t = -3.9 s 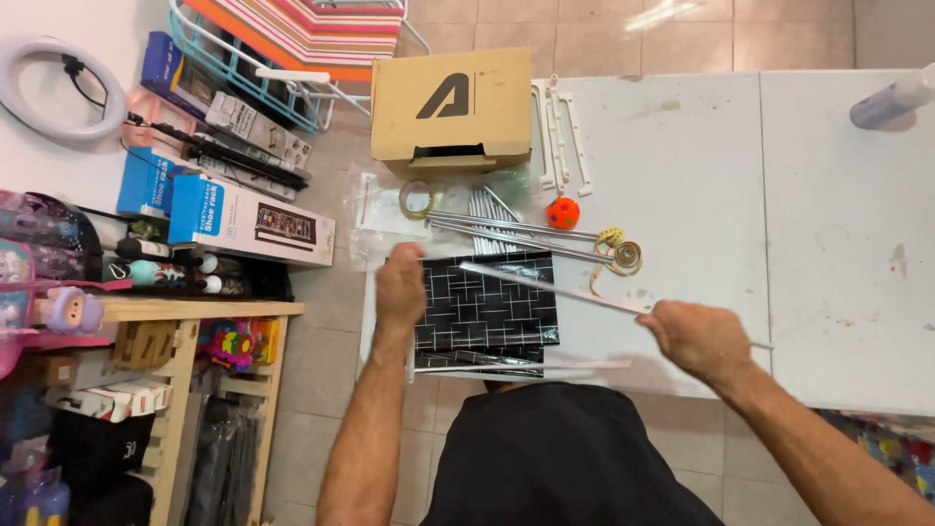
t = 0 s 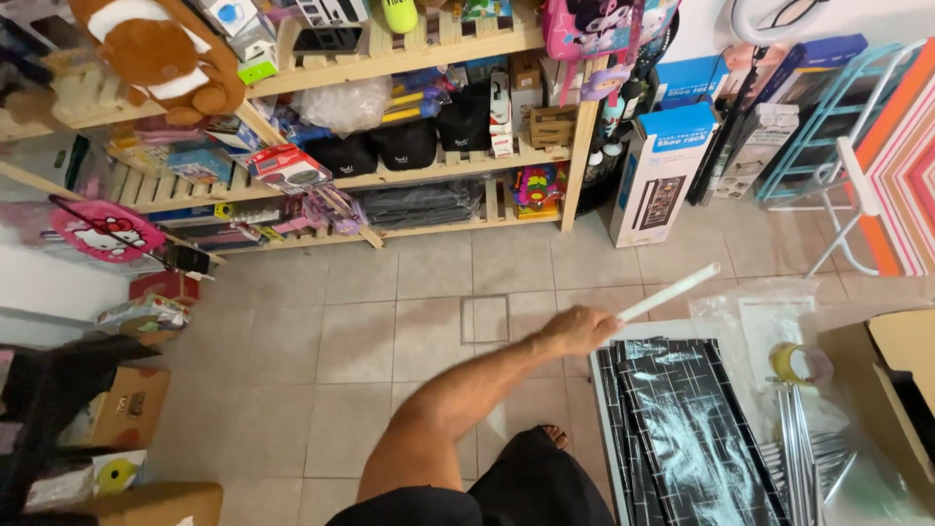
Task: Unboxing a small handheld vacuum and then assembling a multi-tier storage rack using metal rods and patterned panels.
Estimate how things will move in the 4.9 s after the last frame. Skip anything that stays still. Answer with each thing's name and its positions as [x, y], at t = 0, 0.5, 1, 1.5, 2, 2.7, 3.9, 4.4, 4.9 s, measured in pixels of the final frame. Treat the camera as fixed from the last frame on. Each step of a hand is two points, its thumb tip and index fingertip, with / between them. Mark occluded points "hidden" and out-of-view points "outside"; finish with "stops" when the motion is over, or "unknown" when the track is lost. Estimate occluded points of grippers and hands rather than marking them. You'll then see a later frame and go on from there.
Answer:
white plastic connector bar: [654, 300] [611, 396] [694, 427] outside outside outside stops
silver metal rod: hidden [761, 469] [771, 481] [784, 481] stops
silver metal rod: hidden [755, 477] [768, 487] [777, 490] stops
left hand: [620, 324]/[610, 340] [582, 408]/[559, 415] [655, 439]/[631, 440] outside outside/[631, 518] outside unknown

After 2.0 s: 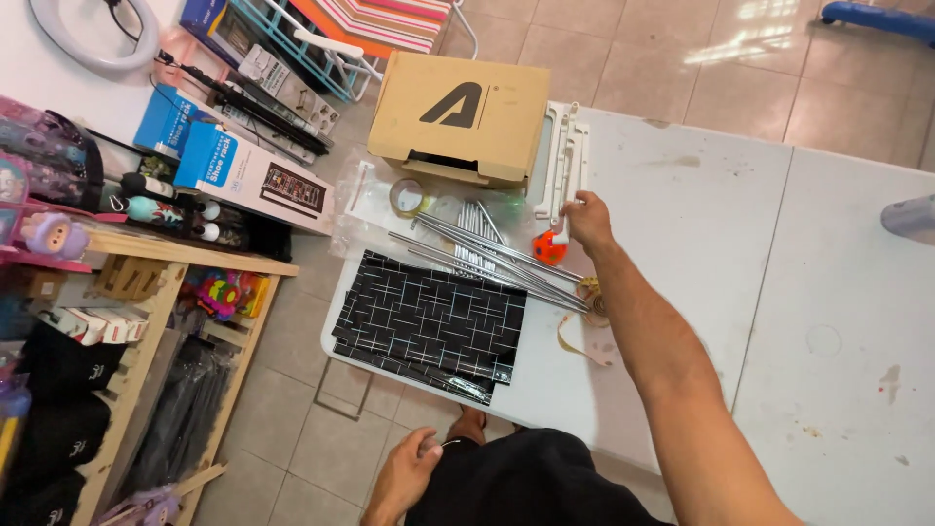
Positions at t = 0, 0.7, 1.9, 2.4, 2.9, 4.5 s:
black patterned shelf with white ends: hidden hidden outside hidden outside [678, 511]
left hand: [437, 447]/[436, 430] [493, 453]/[499, 434] unknown
right hand: [569, 205]/[577, 196] [660, 462]/[655, 451] outside unknown

